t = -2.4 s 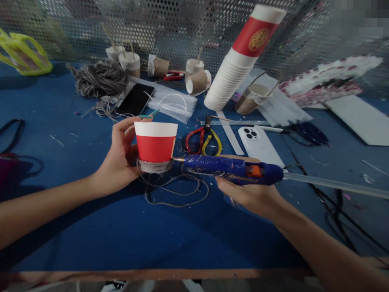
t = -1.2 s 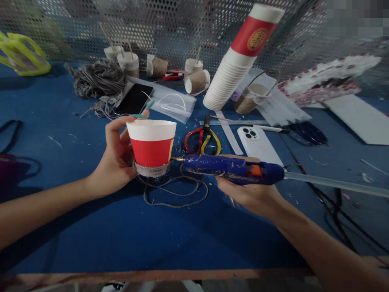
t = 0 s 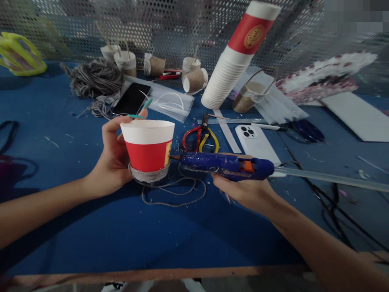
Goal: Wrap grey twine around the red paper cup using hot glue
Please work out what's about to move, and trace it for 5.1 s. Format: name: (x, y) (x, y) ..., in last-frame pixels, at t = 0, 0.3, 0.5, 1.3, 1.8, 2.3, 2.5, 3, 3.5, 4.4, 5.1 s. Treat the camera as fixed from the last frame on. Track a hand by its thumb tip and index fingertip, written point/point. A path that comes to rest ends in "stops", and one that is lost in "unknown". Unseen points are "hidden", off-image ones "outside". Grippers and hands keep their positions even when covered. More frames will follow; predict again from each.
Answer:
red and white paper cup: (148, 149) (150, 147) (150, 145) (150, 142) (151, 139) (162, 155) (162, 155) (159, 151) (161, 155) (158, 152) (156, 157)
blue hot glue gun: (227, 165) (213, 150) (212, 145) (206, 150) stops
grey twine strand: (174, 191) (174, 191) (174, 191) (163, 181) (172, 165) (178, 175) (178, 172) (176, 173) (180, 173) (178, 169) (169, 177)
left hand: (156, 176)/(137, 121) (155, 174)/(138, 121) (155, 171)/(136, 121) (147, 158)/(143, 112) (152, 160)/(138, 117) (151, 178)/(154, 128) (151, 178)/(154, 129) (152, 173)/(152, 124) (152, 176)/(151, 130) (150, 173)/(148, 117) (149, 176)/(156, 120)
right hand: (209, 173)/(223, 178) (207, 155)/(222, 159) (207, 154)/(215, 141) (150, 200)/(152, 179) (188, 167)/(194, 191) (199, 166)/(197, 193) (200, 163)/(200, 193) (198, 171)/(197, 201) (195, 162)/(196, 193) (193, 162)/(196, 166) (186, 183)/(192, 176)

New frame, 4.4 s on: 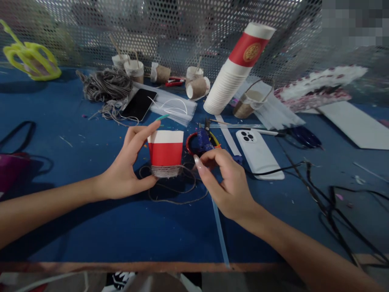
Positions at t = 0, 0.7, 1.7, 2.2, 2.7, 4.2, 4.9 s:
red and white paper cup: (166, 152) (164, 157) (166, 161) (166, 162) (167, 163) (172, 160) (169, 158)
grey twine strand: (184, 169) (176, 176) (174, 180) (174, 181) (175, 181) (186, 180) (194, 169)
left hand: (157, 172)/(158, 121) (157, 175)/(166, 124) (157, 178)/(170, 132) (158, 179)/(172, 135) (156, 179)/(173, 138) (160, 180)/(165, 138) (159, 180)/(160, 136)
right hand: (197, 163)/(200, 166) (191, 181)/(197, 175) (191, 186)/(193, 181) (192, 189)/(189, 180) (193, 192)/(187, 182) (198, 182)/(197, 176) (230, 162)/(231, 152)

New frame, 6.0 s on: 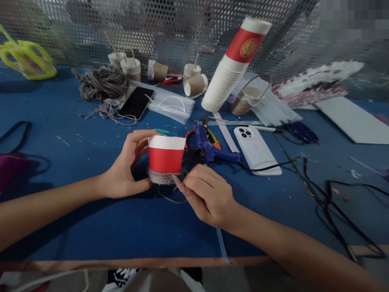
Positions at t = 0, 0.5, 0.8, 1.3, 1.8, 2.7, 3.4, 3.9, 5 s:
grey twine strand: (177, 180) (178, 179) (179, 180) (178, 179) (179, 178) (181, 178) (174, 176) (171, 176) (166, 176)
left hand: (153, 177)/(157, 137) (155, 179)/(157, 137) (155, 179)/(157, 138) (155, 179)/(158, 138) (157, 179)/(159, 137) (157, 177)/(158, 135) (157, 170)/(165, 137) (160, 170)/(165, 139) (162, 171)/(167, 141)
right hand: (181, 183)/(184, 196) (185, 182)/(190, 198) (188, 179)/(194, 197) (183, 179)/(191, 198) (185, 178)/(195, 198) (189, 176)/(198, 196) (178, 173)/(192, 196) (176, 173)/(186, 191) (169, 175)/(176, 196)

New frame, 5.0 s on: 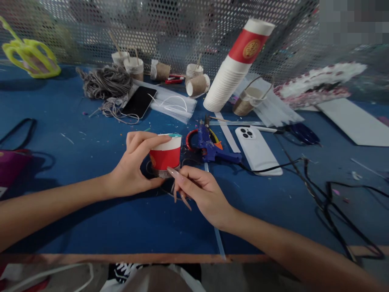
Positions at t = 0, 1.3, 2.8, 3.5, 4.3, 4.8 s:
red and white paper cup: (166, 156) (172, 159) (171, 148) (175, 162) (141, 124) (155, 136)
grey twine strand: (168, 174) (167, 178) (173, 170) (173, 181) (177, 165) (178, 154)
left hand: (164, 169)/(170, 139) (172, 171)/(184, 141) (162, 177)/(164, 127) (164, 179)/(168, 140) (151, 143)/(127, 114) (160, 161)/(140, 120)
right hand: (172, 173)/(179, 193) (163, 181)/(170, 203) (180, 195)/(202, 132) (181, 188)/(192, 139) (261, 134)/(253, 141) (186, 172)/(208, 166)

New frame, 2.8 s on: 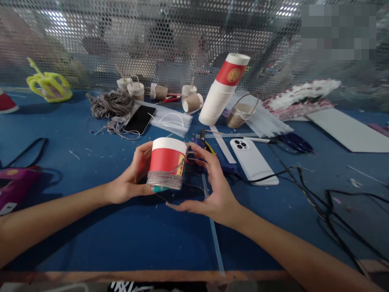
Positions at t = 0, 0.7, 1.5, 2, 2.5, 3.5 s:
red and white paper cup: (167, 162) (171, 175) (142, 140) (153, 151) (144, 137) (145, 140)
grey twine strand: (171, 182) (171, 193) (175, 178) (175, 167) (168, 182) (182, 188)
left hand: (160, 189)/(161, 143) (162, 191)/(165, 155) (150, 157)/(129, 132) (158, 174)/(140, 138) (154, 155)/(128, 134) (155, 161)/(130, 130)
right hand: (176, 207)/(194, 147) (178, 199)/(185, 154) (244, 148)/(240, 154) (182, 184)/(202, 178) (176, 208)/(179, 222) (238, 152)/(239, 135)

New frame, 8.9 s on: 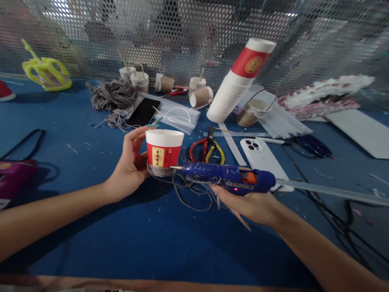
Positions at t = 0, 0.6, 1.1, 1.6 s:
right hand: (207, 186)/(220, 196) (211, 185)/(227, 199) (211, 185)/(228, 199) (213, 185)/(232, 202)

